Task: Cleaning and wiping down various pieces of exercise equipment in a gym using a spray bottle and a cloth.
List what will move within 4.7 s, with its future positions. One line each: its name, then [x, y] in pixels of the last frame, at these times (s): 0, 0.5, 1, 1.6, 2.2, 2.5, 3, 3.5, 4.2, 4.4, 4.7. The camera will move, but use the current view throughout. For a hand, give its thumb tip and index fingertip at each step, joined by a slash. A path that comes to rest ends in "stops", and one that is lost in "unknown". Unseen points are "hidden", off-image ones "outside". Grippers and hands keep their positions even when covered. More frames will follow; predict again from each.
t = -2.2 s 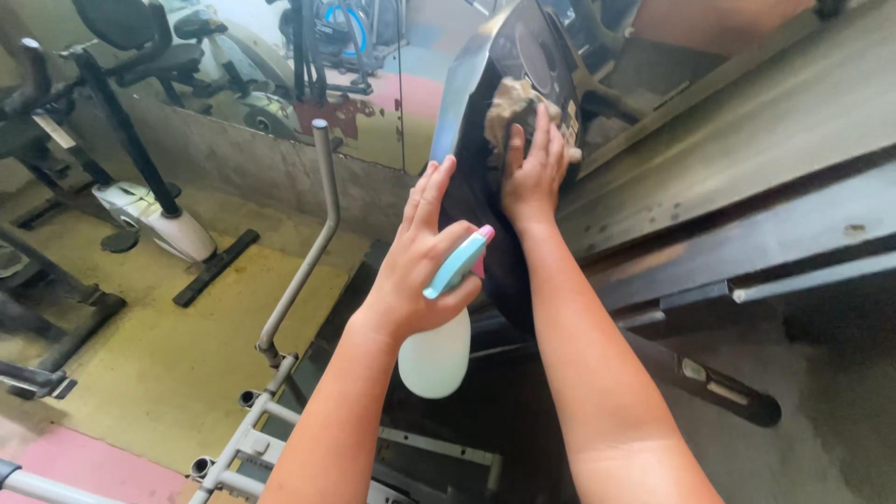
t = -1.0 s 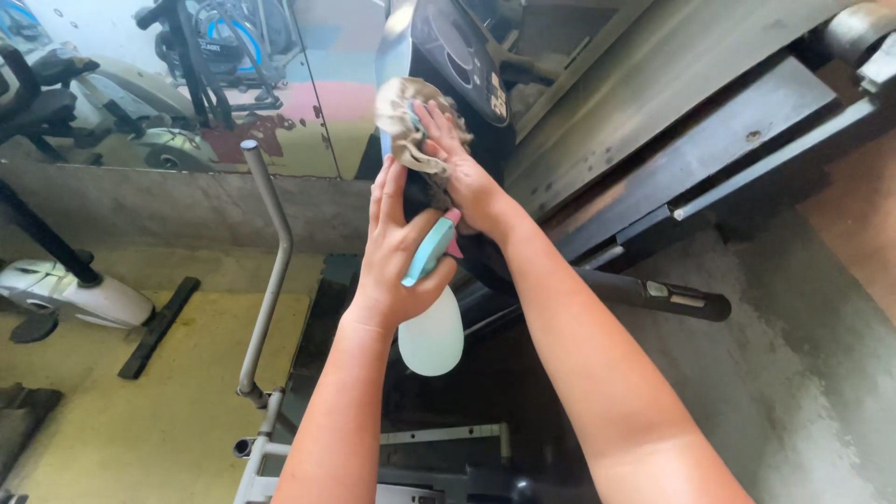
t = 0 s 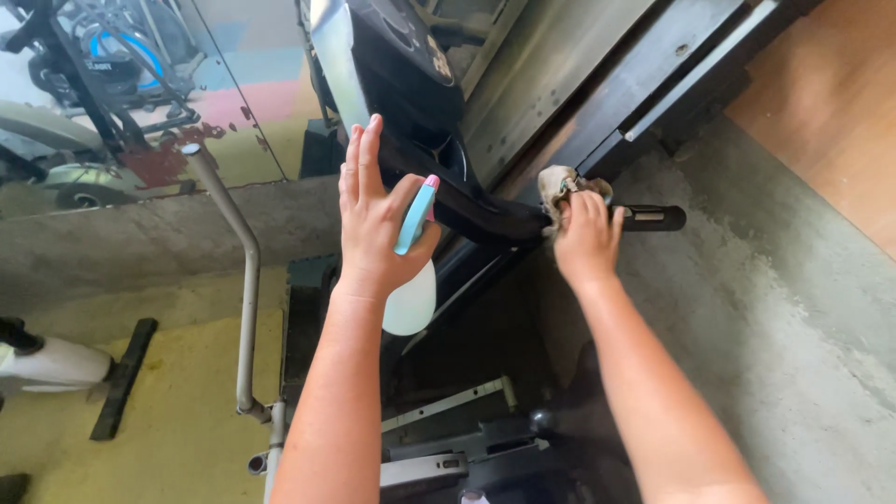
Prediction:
white spray bottle with blue and pink trigger head: [410, 280] [480, 270] [533, 256] [533, 257] [532, 247] [531, 249] [528, 250] [526, 249] [535, 247] [535, 254] [556, 267]
beige and navy cleaning cloth: [570, 196] [545, 208] [473, 111] [477, 73] [449, 30] [460, 33] [499, 108] [530, 178] [568, 201] [646, 213] [608, 214]
left hand: [425, 218]/[425, 194] [484, 211]/[474, 179] [538, 218]/[533, 186] [545, 218]/[538, 203] [548, 212]/[539, 196] [545, 214]/[539, 202] [544, 207]/[533, 194] [541, 208]/[536, 191] [540, 214]/[539, 190] [540, 221]/[540, 201] [557, 240]/[558, 212]
right hand: [563, 208]/[567, 200] [557, 205]/[551, 205] [480, 123]/[477, 95] [479, 85]/[474, 77] [457, 58]/[451, 31] [466, 45]/[462, 39] [498, 123]/[496, 132] [547, 210]/[530, 190] [565, 241]/[560, 211] [626, 238]/[631, 218] [586, 245]/[587, 219]

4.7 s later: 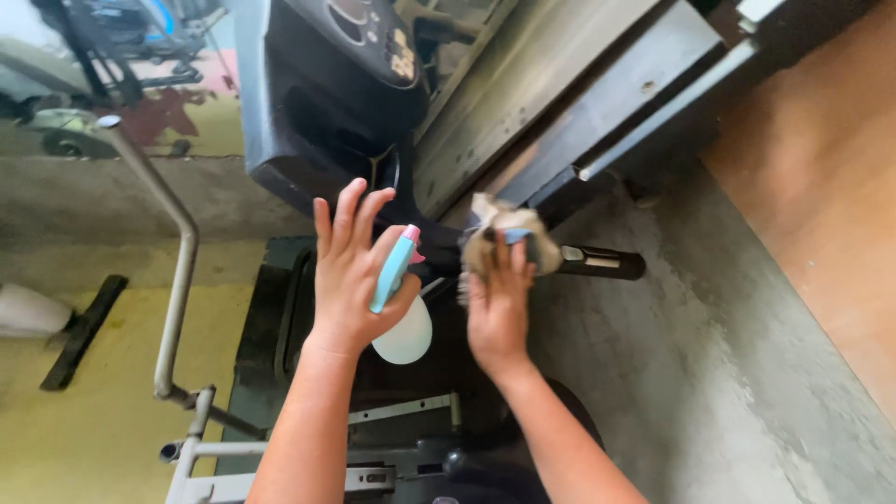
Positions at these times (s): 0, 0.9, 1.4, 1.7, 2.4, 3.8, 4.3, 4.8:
white spray bottle with blue and pink trigger head: [400, 311] [317, 478] [313, 408] [322, 384] [326, 474] outside outside outside
beige and navy cleaning cloth: [507, 241] [366, 312] [365, 311] [414, 260] [307, 378] outside outside outside
left hand: [410, 276]/[412, 243] [311, 444]/[306, 403] [326, 389]/[326, 357] [341, 360]/[343, 332] [341, 445]/[323, 422] outside outside outside
right hand: [475, 275]/[484, 243] [362, 340]/[349, 320] [360, 346]/[358, 327] [401, 300]/[386, 285] [327, 360]/[313, 355] outside outside [23, 471]/outside

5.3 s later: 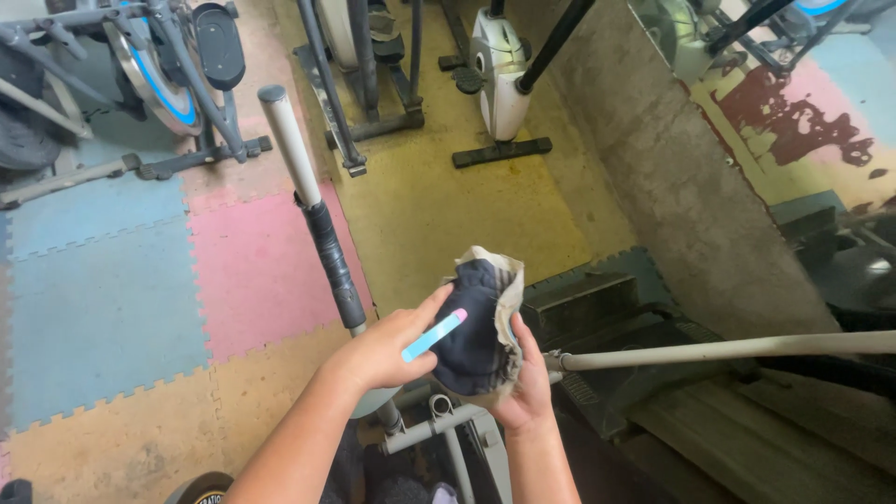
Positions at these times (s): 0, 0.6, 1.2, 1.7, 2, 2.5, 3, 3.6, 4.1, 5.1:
white spray bottle with blue and pink trigger head: [395, 372] [471, 285] [434, 246] [425, 248] [399, 240] [450, 178] [378, 117] [411, 120] [482, 63] [594, 70]
beige and navy cleaning cloth: [479, 325] [537, 289] [505, 270] [488, 283] [483, 275] [482, 190] [413, 158] [457, 156] [517, 106] [601, 116]
left hand: [427, 361]/[445, 280] [487, 296]/[525, 235] [464, 267]/[502, 220] [438, 270]/[492, 239] [426, 255]/[487, 227] [442, 199]/[494, 149] [382, 136]/[441, 128] [431, 136]/[483, 134] [481, 80]/[520, 97] [595, 84]/[613, 105]
right hand: [515, 316]/[475, 303] [571, 301]/[542, 275] [539, 292]/[525, 260] [517, 317]/[510, 278] [519, 308]/[512, 268] [510, 210]/[513, 163] [431, 183]/[441, 147] [479, 177]/[487, 147] [533, 110]/[527, 95] [596, 133]/[608, 117]

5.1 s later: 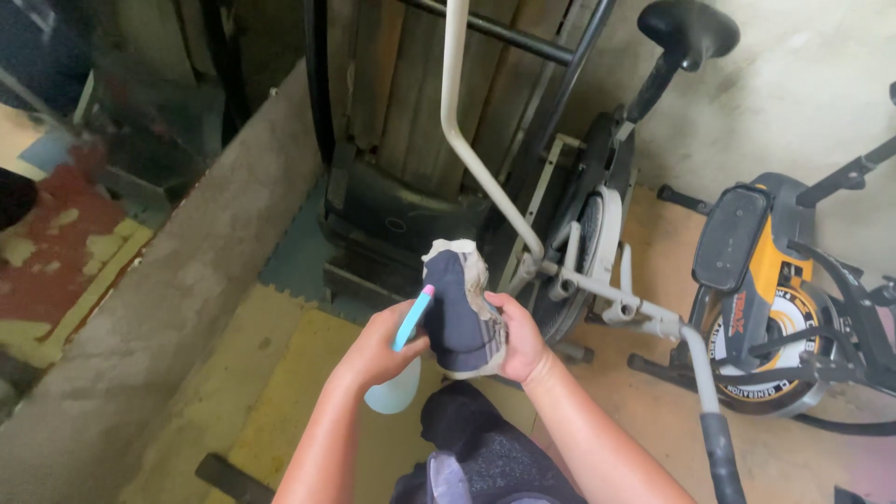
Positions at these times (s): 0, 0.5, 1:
white spray bottle with blue and pink trigger head: [398, 364] [375, 243] [341, 160]
beige and navy cleaning cloth: [461, 308] [457, 216] [448, 183]
left hand: [425, 345]/[426, 311] [401, 239]/[418, 204] [368, 159]/[392, 148]
right hand: [488, 296]/[449, 303] [485, 207]/[449, 214] [479, 169]/[456, 175]

